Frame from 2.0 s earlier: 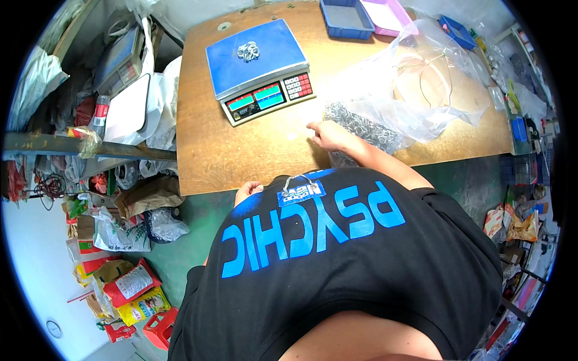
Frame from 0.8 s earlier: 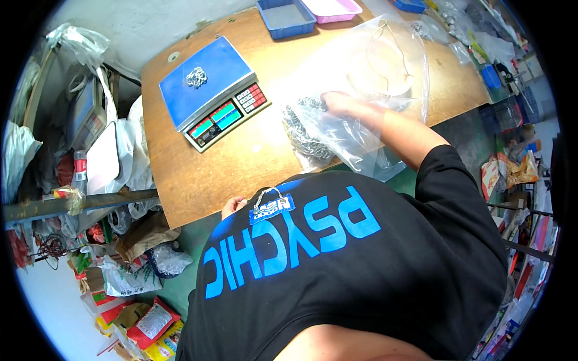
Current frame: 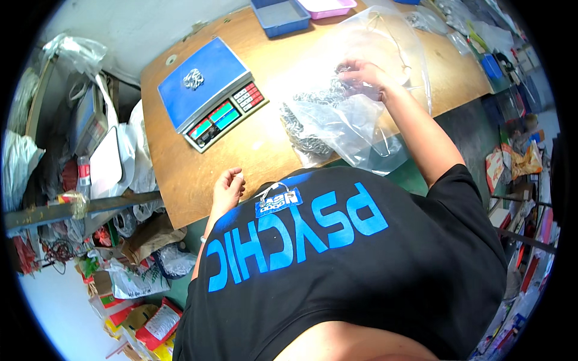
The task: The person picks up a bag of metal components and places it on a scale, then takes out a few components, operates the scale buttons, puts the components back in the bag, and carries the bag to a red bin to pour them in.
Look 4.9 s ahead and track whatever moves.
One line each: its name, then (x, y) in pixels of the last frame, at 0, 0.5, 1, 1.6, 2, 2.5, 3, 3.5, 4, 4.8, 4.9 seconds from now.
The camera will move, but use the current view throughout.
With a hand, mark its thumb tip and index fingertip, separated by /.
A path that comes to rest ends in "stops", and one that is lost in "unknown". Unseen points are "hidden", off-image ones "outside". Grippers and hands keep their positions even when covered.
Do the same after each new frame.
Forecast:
handful of metal rings: (343, 79) (386, 66) (328, 79) (217, 143) (207, 151) (194, 172) (191, 162) (227, 163) (229, 155) (271, 139) (287, 133)
few metal rings: hidden hidden hidden (237, 113) (229, 104) (224, 65) (207, 74) stops
left hand: (241, 175)/(241, 171) (352, 85)/(358, 76) (312, 57)/(336, 69) (198, 129)/(218, 120) (191, 139)/(205, 132) (184, 167)/(190, 160) (180, 159)/(183, 153) (218, 165)/(221, 162) (213, 158)/(221, 158) (256, 140)/(261, 133) (268, 131)/(277, 123)
right hand: (341, 78)/(337, 72) (396, 65)/(390, 59) (346, 67)/(333, 58) (250, 112)/(223, 100) (227, 98)/(221, 97) (223, 73)/(223, 69) (194, 130)/(193, 126) (235, 156)/(232, 151) (240, 151)/(235, 145) (271, 149)/(260, 136) (292, 139)/(280, 124)

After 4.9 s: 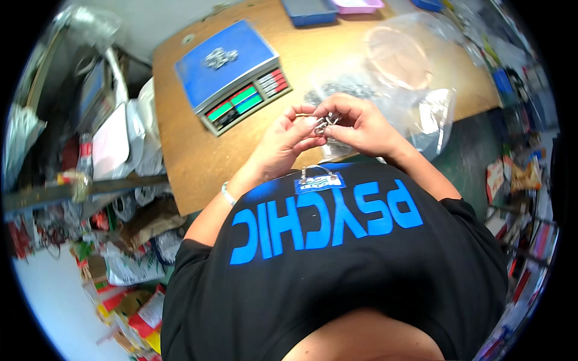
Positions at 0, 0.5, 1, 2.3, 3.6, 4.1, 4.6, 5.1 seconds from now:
clear plastic bag of metal rings: (379, 95) (379, 95) (369, 101) (264, 55) (216, 53) (209, 56) stops
handful of metal rings: (326, 123) (431, 83) hidden hidden hidden hidden hidden hidden
left hand: (308, 118)/(314, 112) (343, 132)/(338, 109) (359, 131)/(355, 78) outside outside (158, 14)/(147, 17) (132, 112)/(131, 111) (144, 130)/(143, 131)
right hand: (331, 129)/(321, 113) (431, 86)/(428, 67) (393, 131)/(399, 94) (410, 119)/(406, 107) (391, 133)/(387, 124) (383, 129)/(378, 120) (374, 126)/(368, 117) (369, 126)/(363, 116)

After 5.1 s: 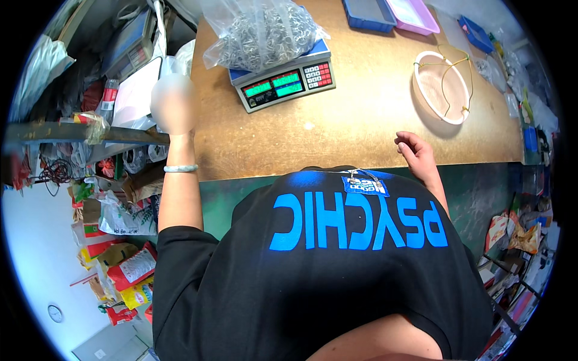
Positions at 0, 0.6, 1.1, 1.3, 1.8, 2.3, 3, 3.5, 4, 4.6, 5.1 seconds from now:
left hand: (179, 86)/(177, 86) (195, 105)/(203, 107) (233, 94)/(238, 90) (232, 79)/(237, 75) (239, 63)/(249, 63) (234, 61)/(246, 64) (218, 58)/(225, 56) (214, 61)/(229, 57) (224, 52)/(238, 53) (191, 38)/(175, 32) outside
right hand: (401, 145)/(398, 134) (387, 143)/(383, 134) (368, 157)/(366, 149) (364, 153)/(362, 147) (360, 151)/(358, 143) (367, 153)/(365, 146) (358, 147)/(357, 140) (353, 149)/(352, 141) (367, 156)/(365, 148) (386, 161)/(384, 151) (394, 151)/(392, 142)

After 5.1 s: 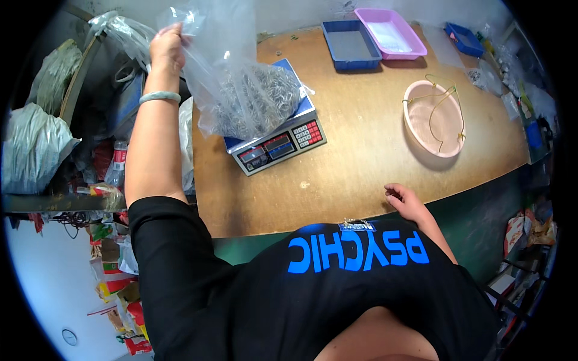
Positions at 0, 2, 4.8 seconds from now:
clear plastic bag of metal rings: (246, 86) (198, 216) (545, 178)
left hand: (184, 19)/(182, 21) (136, 251)/(140, 244) unknown
right hand: (389, 198)/(386, 189) (254, 97)/(255, 87) (474, 276)/(474, 275)

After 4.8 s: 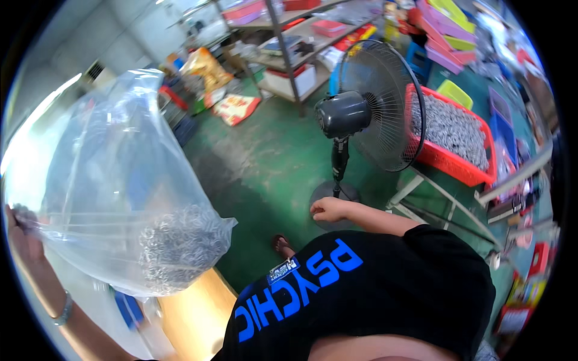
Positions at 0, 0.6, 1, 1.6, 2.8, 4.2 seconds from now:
clear plastic bag of metal rings: (144, 208) (240, 61) (294, 33) (365, 34) (473, 69) (481, 86)
right hand: (315, 217)/(313, 211) (292, 157)/(297, 155) (305, 110)/(311, 109) (335, 102)/(340, 107) (416, 92)/(419, 98) (442, 133)/(445, 139)

